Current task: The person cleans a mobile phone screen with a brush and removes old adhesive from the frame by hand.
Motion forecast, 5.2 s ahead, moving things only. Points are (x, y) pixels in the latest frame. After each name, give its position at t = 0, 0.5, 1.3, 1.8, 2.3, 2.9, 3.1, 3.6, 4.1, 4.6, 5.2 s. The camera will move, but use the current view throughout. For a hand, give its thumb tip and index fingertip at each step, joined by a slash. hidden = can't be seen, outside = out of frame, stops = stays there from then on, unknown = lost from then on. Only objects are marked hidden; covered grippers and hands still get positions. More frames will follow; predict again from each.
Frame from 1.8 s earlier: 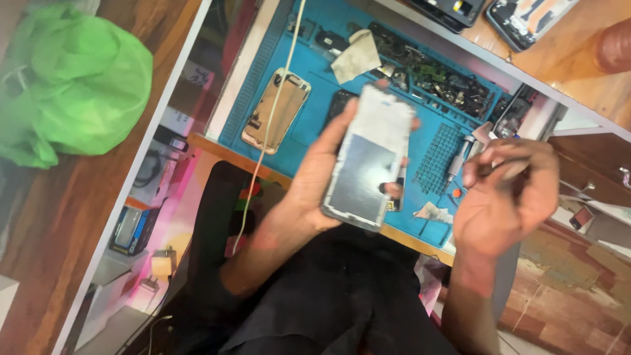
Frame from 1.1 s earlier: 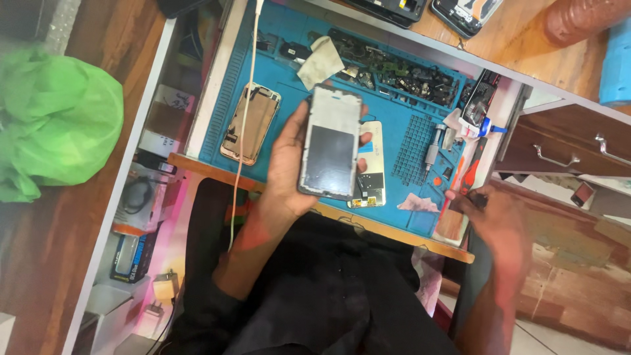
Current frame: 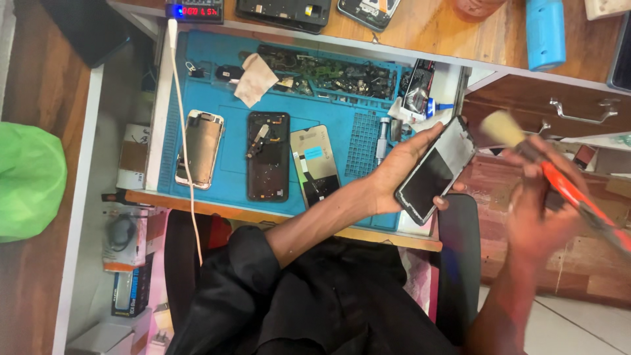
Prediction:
phone frame with black and silver face: (436, 170) (440, 149) (449, 116) (459, 116) (445, 114) (433, 107) (400, 108) (401, 145) (401, 164) (387, 157) (390, 167)
orange-handled paint brush: (557, 180) (530, 194) (427, 228) (396, 217) (408, 200) (468, 198) (513, 194) (514, 185) (471, 196) (452, 198) (487, 169)
left hand: (438, 124)/(465, 148) (452, 104)/(471, 120) (465, 76)/(482, 100) (482, 80)/(485, 80) (462, 81)/(462, 73) (419, 80)/(446, 59) (392, 80)/(410, 56) (390, 108)/(430, 105) (391, 120)/(433, 136) (380, 121)/(415, 132) (381, 133)/(405, 122)
right hand: (531, 165)/(540, 148) (513, 180)/(539, 140) (402, 213)/(391, 198) (369, 209)/(367, 182) (398, 196)/(386, 178) (448, 181)/(437, 166) (487, 177)/(476, 163) (487, 178)/(468, 171) (456, 198)/(434, 175) (430, 188)/(417, 176) (460, 164)/(457, 152)

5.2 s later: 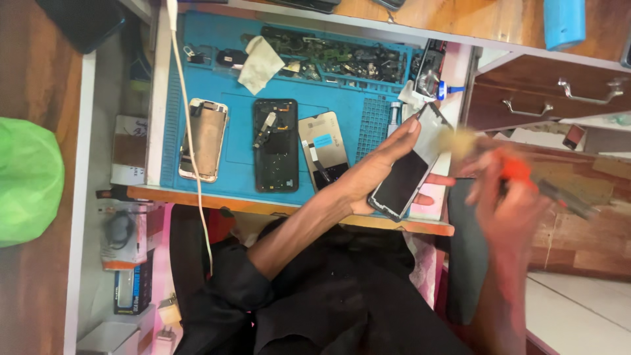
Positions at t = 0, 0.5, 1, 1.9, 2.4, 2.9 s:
phone frame with black and silver face: (412, 162) (425, 196) (413, 175) (386, 173) (381, 141) (324, 122)
orange-handled paint brush: (513, 170) (528, 199) (513, 179) (461, 199) (484, 167) (459, 143)
left hand: (410, 127)/(428, 116) (447, 203)/(439, 155) (424, 172)/(434, 131) (373, 125)/(417, 128) (382, 114)/(388, 82) (341, 130)/(326, 72)
right hand: (486, 163)/(481, 150) (496, 182)/(498, 170) (494, 169)/(502, 160) (455, 179)/(438, 151) (461, 179)/(440, 170) (460, 147)/(455, 173)

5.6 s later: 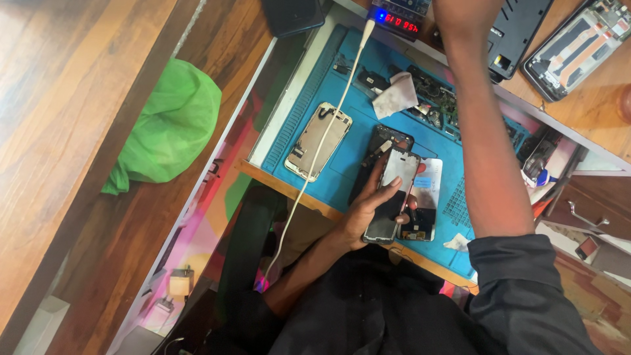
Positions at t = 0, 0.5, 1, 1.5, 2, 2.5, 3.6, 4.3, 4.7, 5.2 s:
phone frame with black and silver face: (390, 196) (391, 196) (389, 197) (393, 199) (406, 210) (430, 241) (473, 227) (480, 200) (515, 222) (528, 224)
small black scraper blade: hidden hidden hidden hidden hidden hidden hidden (496, 213) (563, 207) (558, 212)
left hand: (396, 182)/(398, 148) (396, 181)/(398, 148) (394, 179)/(401, 148) (396, 179)/(404, 151) (396, 181)/(423, 161) (444, 212)/(451, 182) (535, 294)/(542, 210) (391, 162)/(482, 95) (423, 181)/(517, 109) (499, 220)/(527, 115)

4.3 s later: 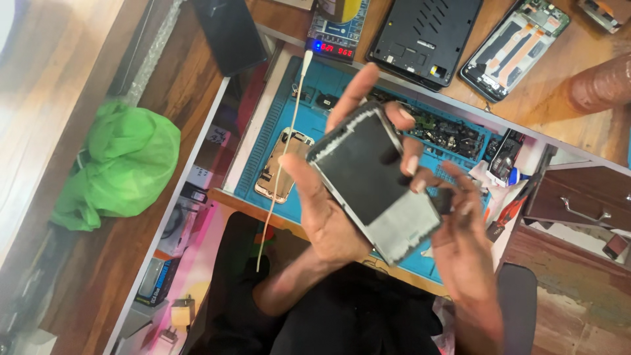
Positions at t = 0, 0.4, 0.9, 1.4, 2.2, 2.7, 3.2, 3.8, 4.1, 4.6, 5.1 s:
phone frame with black and silver face: (375, 182) (387, 196) (390, 194) (405, 182) (400, 187) (402, 188) (403, 189) (401, 194) (403, 194) (400, 201) (400, 199)
small black scraper blade: (445, 200) (495, 184) (459, 186) (395, 198) (384, 191) (362, 209) (360, 201) (355, 210) (378, 185) (397, 220) (385, 187)
left hand: (282, 158)/(364, 91) (288, 169)/(382, 98) (324, 189)/(400, 102) (360, 196)/(415, 141) (354, 170)/(407, 184) (360, 168)/(396, 179) (358, 169)/(398, 176) (357, 173)/(393, 181) (360, 170)/(401, 177) (359, 169)/(399, 185) (352, 162)/(413, 181)
right hand: (457, 204)/(443, 174) (501, 189)/(494, 177) (475, 202)/(480, 179) (408, 206)/(422, 190) (391, 197)/(406, 184) (368, 208)/(375, 195) (373, 200)/(383, 185) (366, 212)/(373, 196) (385, 189)/(396, 173) (396, 217)/(405, 205) (389, 194)/(404, 180)

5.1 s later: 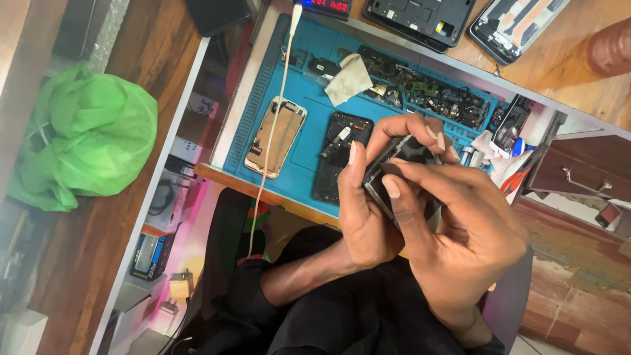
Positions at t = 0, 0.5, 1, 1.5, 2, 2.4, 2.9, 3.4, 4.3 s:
phone frame with black and silver face: (404, 182) (404, 180) (401, 182) (398, 202) (398, 207) (397, 206) (402, 201) (403, 201) (388, 198)
small black scraper blade: (387, 170) (362, 188) (369, 175) (365, 178) (367, 180) (380, 158) (401, 162) (393, 158) (379, 159)
left hand: (349, 140)/(419, 162) (344, 140)/(420, 154) (341, 136)/(418, 161) (345, 135)/(416, 153) (352, 131)/(423, 150) (362, 134)/(427, 143) (340, 137)/(434, 128) (340, 140)/(434, 130) (330, 152)/(413, 139)
right hand: (392, 177)/(409, 161) (373, 192)/(385, 177) (380, 180)/(393, 161) (374, 180)/(383, 160) (375, 179)/(381, 160) (384, 165)/(395, 148) (397, 171)/(411, 157) (395, 166)/(412, 153) (384, 168)/(397, 154)

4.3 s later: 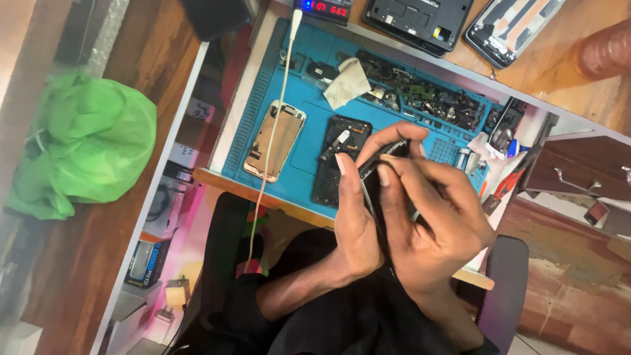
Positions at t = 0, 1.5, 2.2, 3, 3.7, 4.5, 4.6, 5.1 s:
phone frame with black and silver face: (389, 202) (392, 201) (392, 206) (387, 213) (379, 206) (369, 188) (373, 189) (381, 203)
small black scraper blade: (381, 164) (365, 187) (377, 151) (374, 151) (361, 181) (374, 173) (376, 172) (384, 166)
left hand: (332, 157)/(413, 144) (325, 164)/(414, 136) (343, 136)/(418, 123) (354, 143)/(416, 139) (348, 127)/(414, 129) (330, 112)/(372, 121) (330, 112)/(375, 124) (342, 121)/(409, 127)
right hand: (385, 172)/(398, 159) (372, 187)/(384, 171) (383, 160)/(394, 141) (377, 154)/(385, 141) (367, 188)/(370, 170) (355, 223)/(351, 208) (359, 210)/(357, 193) (390, 177)/(397, 152)

